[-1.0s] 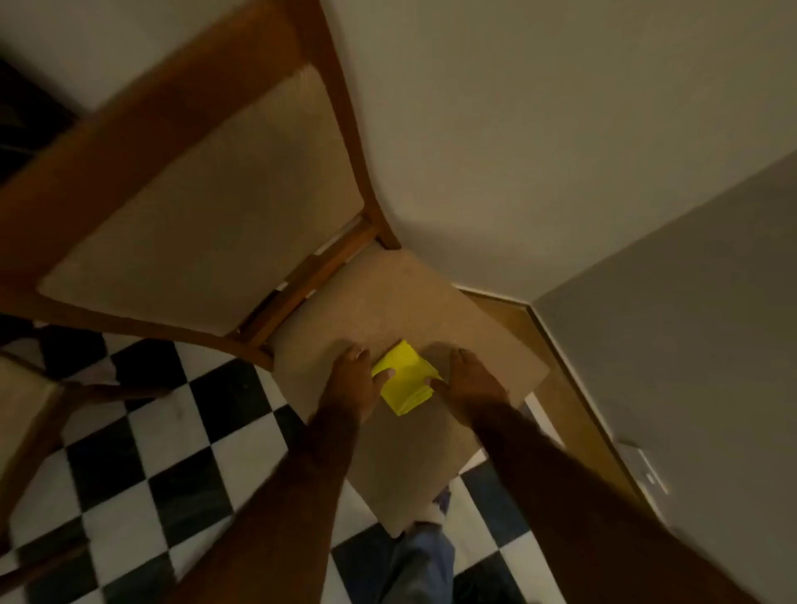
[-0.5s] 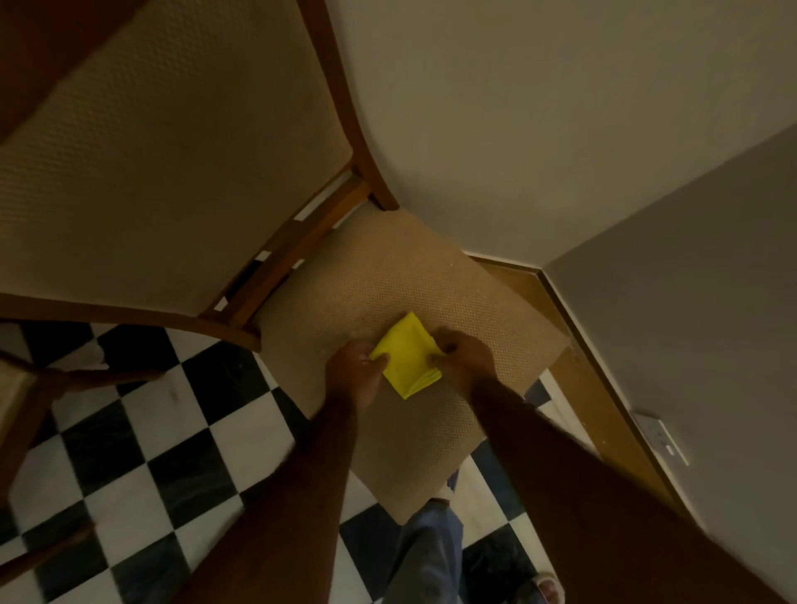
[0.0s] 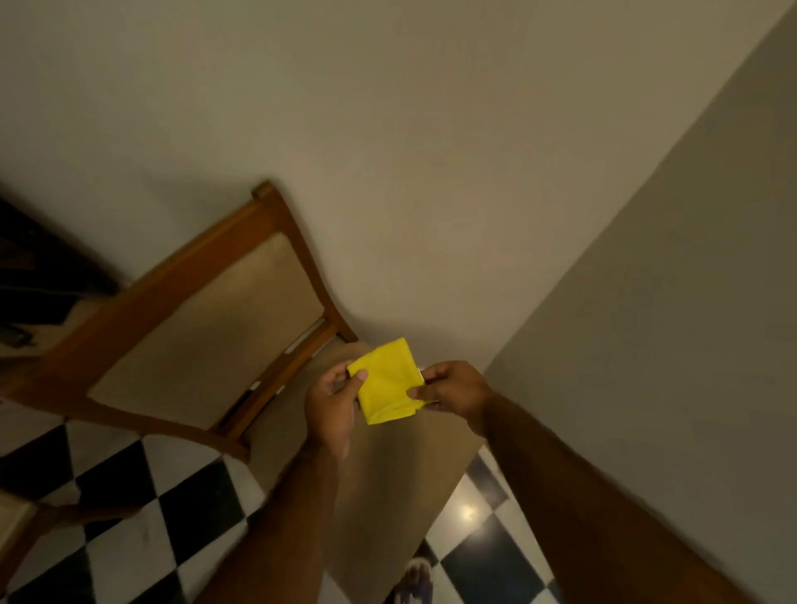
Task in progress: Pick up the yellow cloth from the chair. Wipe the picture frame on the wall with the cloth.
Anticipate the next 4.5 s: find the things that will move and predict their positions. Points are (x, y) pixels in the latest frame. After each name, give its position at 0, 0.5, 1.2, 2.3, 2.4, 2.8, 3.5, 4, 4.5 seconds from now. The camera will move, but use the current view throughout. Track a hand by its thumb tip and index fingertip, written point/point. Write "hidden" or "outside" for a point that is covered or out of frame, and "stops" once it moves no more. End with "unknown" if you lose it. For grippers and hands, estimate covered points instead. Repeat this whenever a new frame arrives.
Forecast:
folded yellow cloth: (387, 380) (584, 216) hidden hidden hidden hidden hidden hidden hidden
left hand: (362, 376)/(358, 368) (532, 181)/(517, 162) unknown
right hand: (414, 398)/(415, 390) (639, 245)/(631, 239) unknown

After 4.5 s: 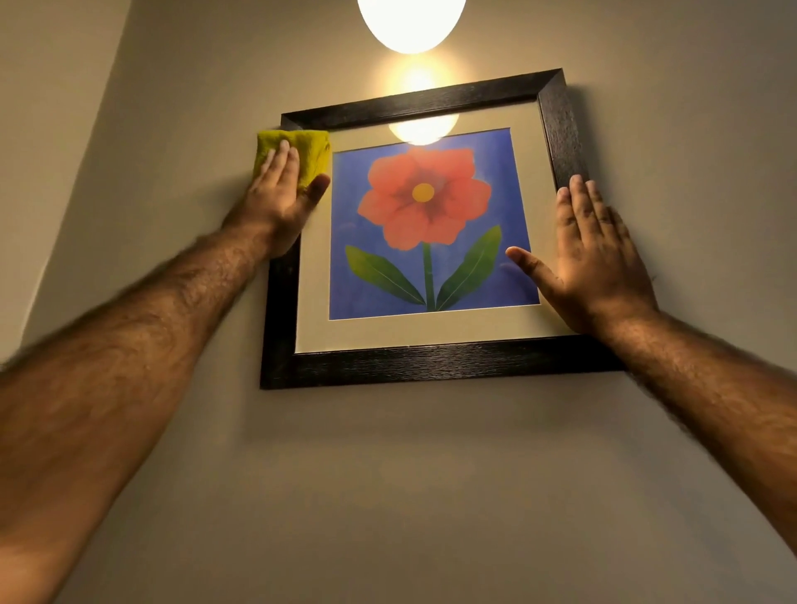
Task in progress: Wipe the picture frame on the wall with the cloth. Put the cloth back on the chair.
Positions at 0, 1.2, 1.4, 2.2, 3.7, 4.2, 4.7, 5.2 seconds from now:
folded yellow cloth: (294, 162) (288, 218) (284, 251) (286, 274) outside hidden hidden hidden
left hand: (322, 182)/(288, 154) (325, 248)/(283, 206) (322, 287)/(282, 238) (281, 257)/(268, 235) outside unknown
right hand: (516, 248)/(574, 186) (517, 248)/(573, 187) (516, 247)/(574, 186) (519, 250)/(576, 192) outside unknown

